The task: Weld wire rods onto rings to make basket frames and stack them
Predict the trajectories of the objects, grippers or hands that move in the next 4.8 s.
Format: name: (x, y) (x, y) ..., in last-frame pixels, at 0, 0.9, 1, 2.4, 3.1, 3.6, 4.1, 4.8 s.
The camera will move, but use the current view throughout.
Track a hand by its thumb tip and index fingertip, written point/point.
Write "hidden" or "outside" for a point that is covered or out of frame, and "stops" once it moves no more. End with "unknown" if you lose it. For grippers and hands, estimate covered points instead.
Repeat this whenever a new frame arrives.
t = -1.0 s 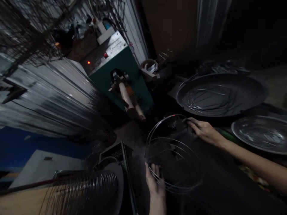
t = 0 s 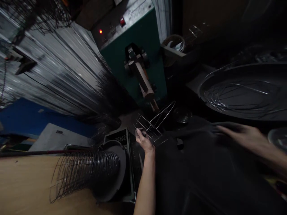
round wire basket frame with arched handle: (152, 124) (150, 124) (150, 124) (150, 131) (163, 138) (161, 127) (152, 127) (151, 126)
left hand: (137, 128)/(142, 130) (134, 127)/(140, 130) (134, 127)/(140, 130) (137, 129)/(143, 132) (142, 136)/(145, 137) (142, 127)/(146, 129) (135, 131)/(139, 129) (134, 131)/(138, 131)

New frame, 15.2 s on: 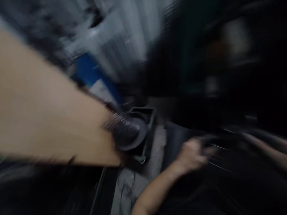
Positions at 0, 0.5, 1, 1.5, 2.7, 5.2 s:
round wire basket frame with arched handle: hidden (230, 149) (227, 127) (222, 109) (222, 103) (219, 111)

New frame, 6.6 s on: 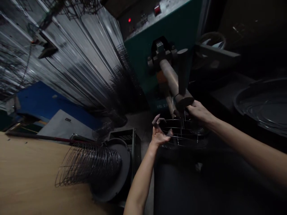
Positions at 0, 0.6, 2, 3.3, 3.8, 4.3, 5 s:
round wire basket frame with arched handle: (184, 130) (180, 129) (236, 197) (209, 183) (207, 180) (210, 183) (201, 182)
left hand: (171, 130)/(159, 116) (169, 126)/(158, 113) (205, 169)/(205, 157) (181, 131)/(180, 127) (190, 133)/(193, 134) (192, 133)/(194, 135) (202, 199)/(200, 179)
right hand: (180, 103)/(180, 103) (175, 105)/(181, 103) (225, 144)/(218, 136) (207, 178)/(205, 182) unknown

